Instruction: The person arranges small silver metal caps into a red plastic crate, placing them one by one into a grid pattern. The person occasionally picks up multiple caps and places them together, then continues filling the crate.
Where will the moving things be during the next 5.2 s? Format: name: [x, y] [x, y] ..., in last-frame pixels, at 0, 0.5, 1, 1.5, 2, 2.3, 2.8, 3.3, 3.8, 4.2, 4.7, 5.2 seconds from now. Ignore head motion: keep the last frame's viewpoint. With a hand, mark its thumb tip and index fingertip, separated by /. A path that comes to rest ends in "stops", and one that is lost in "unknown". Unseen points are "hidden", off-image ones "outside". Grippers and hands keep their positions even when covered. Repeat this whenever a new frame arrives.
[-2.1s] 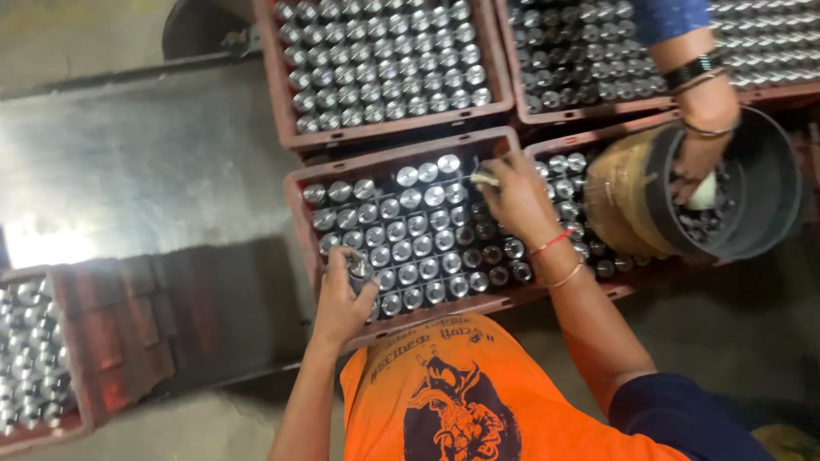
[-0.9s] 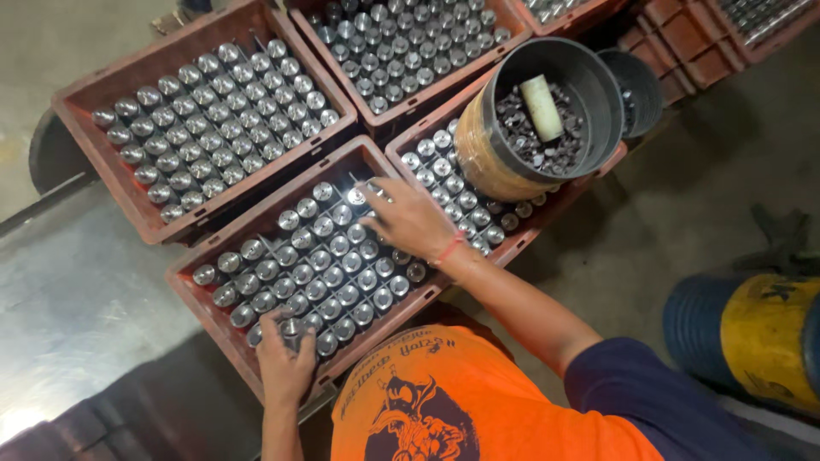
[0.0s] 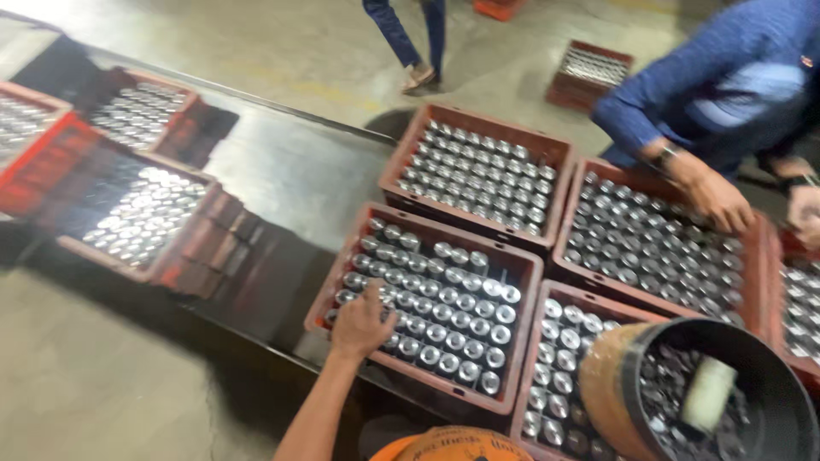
silver metal cylinder: hidden hidden [391, 305] [371, 313] [380, 319] [383, 301] [384, 300] [390, 309] [386, 310] [392, 322] [393, 266] hidden
silver metal cylinder: hidden hidden hidden hidden hidden hidden [470, 283] [408, 282] [457, 280] [436, 301] [465, 288] hidden
left hand: [395, 312]/[378, 279] [395, 312]/[383, 280] [405, 321]/[396, 289] [374, 336]/[387, 294] [382, 340]/[384, 298] [396, 313]/[386, 281] [397, 312]/[390, 281] [399, 325]/[396, 288] [400, 324]/[387, 293] [402, 337]/[390, 304] [401, 277]/[401, 253] [417, 256]/[423, 250]
right hand: [729, 405]/[733, 405] [669, 305]/[675, 300] unknown

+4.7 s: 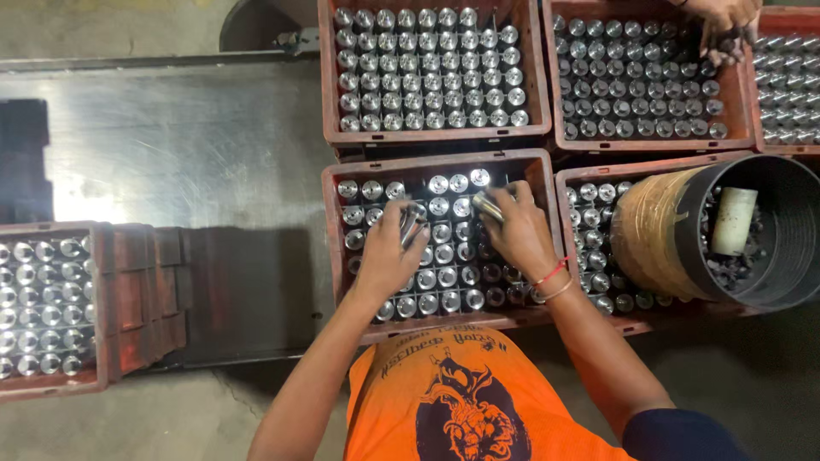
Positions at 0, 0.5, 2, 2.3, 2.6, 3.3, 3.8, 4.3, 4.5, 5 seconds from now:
silver metal cylinder: hidden hidden hidden [525, 221] [581, 219] [530, 223] [530, 224] [530, 224] hidden hidden
silver metal cylinder: hidden hidden hidden hidden hidden hidden [528, 243] [563, 251] [537, 241] hidden
left hand: [426, 232]/[413, 205] [420, 194]/[424, 185] [487, 208]/[491, 199] [456, 208]/[449, 204] [425, 214]/[407, 205] [416, 213]/[392, 184] [410, 214]/[398, 195] [394, 209]/[385, 201] [362, 193]/[362, 191] [400, 224]/[388, 206]
right hand: [486, 214]/[493, 188] [518, 201]/[524, 185] [524, 222]/[541, 207] [518, 226]/[528, 215] [604, 214]/[591, 203] [530, 227]/[536, 223] [523, 248]/[533, 237] [567, 241]/[567, 221] [532, 255]/[540, 230] [525, 253]/[531, 240]

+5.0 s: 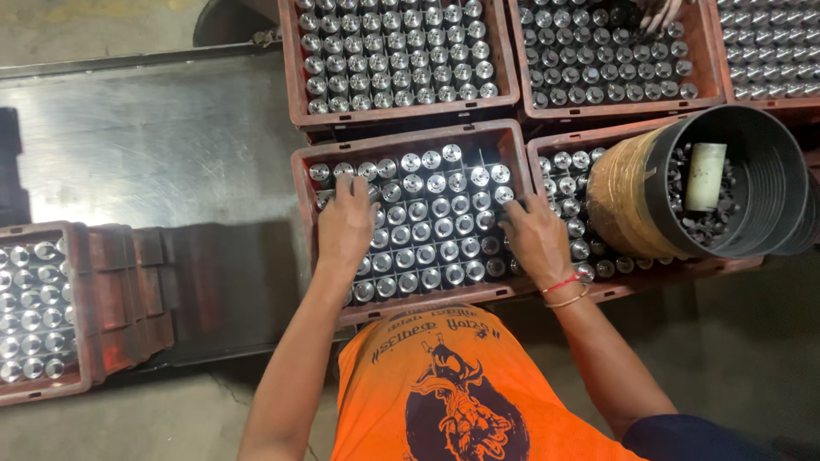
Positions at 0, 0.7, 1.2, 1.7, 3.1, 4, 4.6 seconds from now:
silver metal cylinder: hidden hidden [363, 227] [370, 191] hidden hidden hidden
left hand: [374, 205]/[360, 186] [378, 225]/[367, 208] [350, 198]/[350, 200] [381, 218]/[379, 200] [395, 220]/[396, 202] [373, 166]/[389, 175] [428, 225]/[420, 207]
right hand: [502, 225]/[506, 212] [490, 194]/[497, 189] [487, 195]/[496, 177] [460, 203]/[478, 190] [436, 214]/[450, 198] [439, 211]/[449, 195] [435, 232]/[450, 217]

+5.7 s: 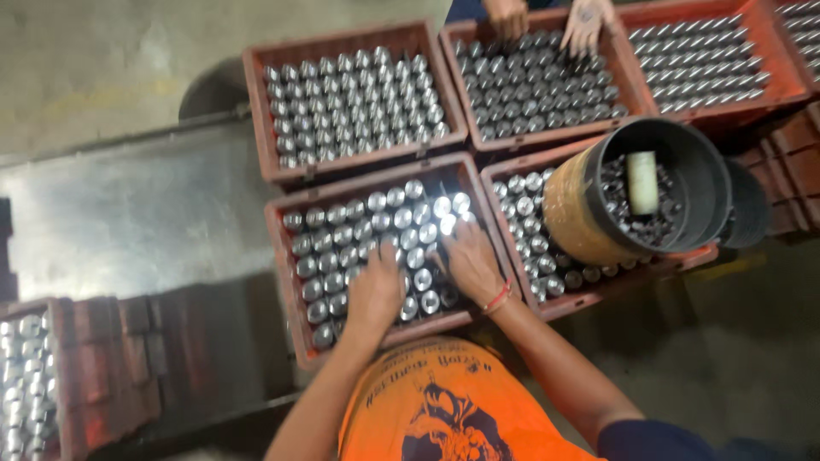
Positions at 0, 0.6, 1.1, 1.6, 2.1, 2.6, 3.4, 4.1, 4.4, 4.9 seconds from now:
silver metal cylinder: hidden hidden [476, 229] [455, 248] hidden hidden hidden hidden hidden hidden
silver metal cylinder: hidden hidden hidden hidden hidden hidden hidden hidden [402, 250] [436, 255]
left hand: [404, 271]/[387, 245] [382, 274]/[358, 265] [364, 257]/[357, 249] [385, 275]/[374, 259] [430, 255]/[440, 240] [435, 258]/[439, 243] [432, 256]/[438, 241] [450, 282]/[442, 267] [399, 234]/[400, 229] [451, 289]/[446, 271]
right hand: [431, 256]/[444, 246] [447, 252]/[446, 237] [477, 230]/[474, 219] [456, 260]/[451, 242] [478, 246]/[488, 239] [481, 274]/[485, 258] [490, 267]/[491, 244] [466, 277]/[478, 267] [457, 278]/[467, 270] [494, 256]/[492, 243]

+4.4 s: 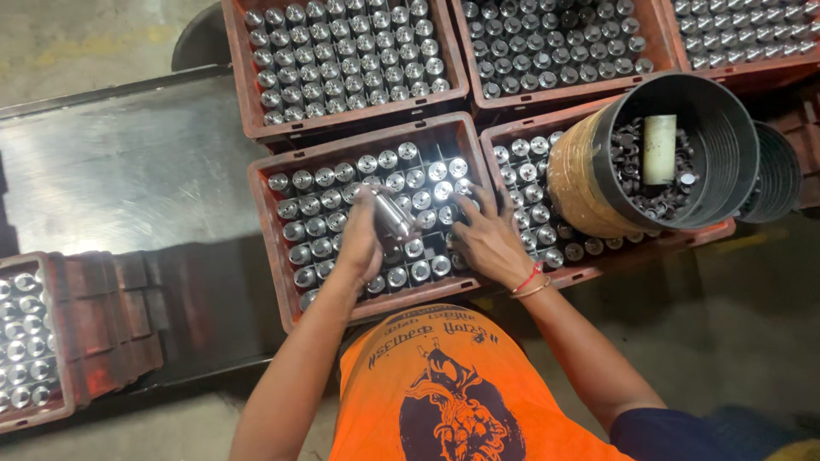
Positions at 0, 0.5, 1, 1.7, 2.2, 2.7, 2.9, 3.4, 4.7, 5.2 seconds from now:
silver metal cylinder: [392, 215] [429, 221] hidden hidden hidden hidden hidden hidden hidden hidden
left hand: [389, 198]/[392, 192] [443, 256]/[438, 238] [425, 255]/[420, 233] [392, 253]/[391, 242] [394, 251]/[374, 236] [366, 261]/[349, 248] [357, 265]/[332, 253] [321, 257]/[321, 244] [306, 238]/[301, 237] [328, 251]/[309, 233]
right hand: [450, 246]/[461, 238] [489, 224]/[488, 210] [468, 251]/[459, 234] [415, 251]/[426, 238] [419, 250]/[423, 225] [388, 258]/[398, 244] [369, 264]/[381, 249] [385, 242]/[386, 234] [352, 232]/[359, 224] [349, 250]/[351, 228]

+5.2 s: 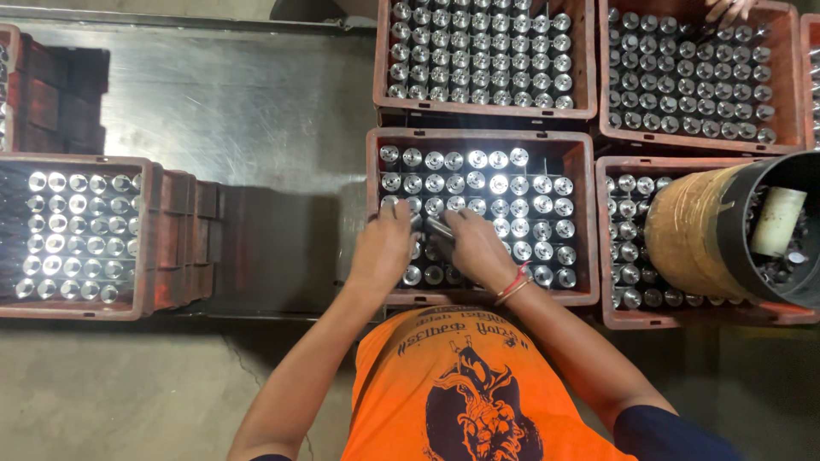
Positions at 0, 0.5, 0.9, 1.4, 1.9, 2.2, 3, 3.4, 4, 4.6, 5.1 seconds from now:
silver metal cylinder: hidden [413, 205] [431, 192] [422, 202] [413, 201] hidden hidden hidden hidden hidden hidden
silver metal cylinder: hidden hidden hidden hidden hidden hidden hidden hidden hidden [361, 238] [390, 230]
left hand: [415, 234]/[403, 213] [397, 238]/[381, 220] [378, 219]/[377, 212] [398, 226]/[374, 186] [395, 225]/[395, 211] [397, 213]/[383, 197] [348, 168]/[351, 157] [393, 218]/[388, 196] [396, 262]/[379, 243] [339, 224]/[358, 222] [390, 257]/[387, 242]
right hand: [438, 239]/[445, 219] [411, 208]/[426, 198] [433, 186]/[437, 183] [421, 215]/[421, 183] [421, 212]/[421, 197] [489, 239]/[503, 231] [569, 264]/[579, 252] [537, 288]/[549, 268] [650, 260]/[624, 251] [556, 279]/[571, 267] [562, 289]/[570, 270]

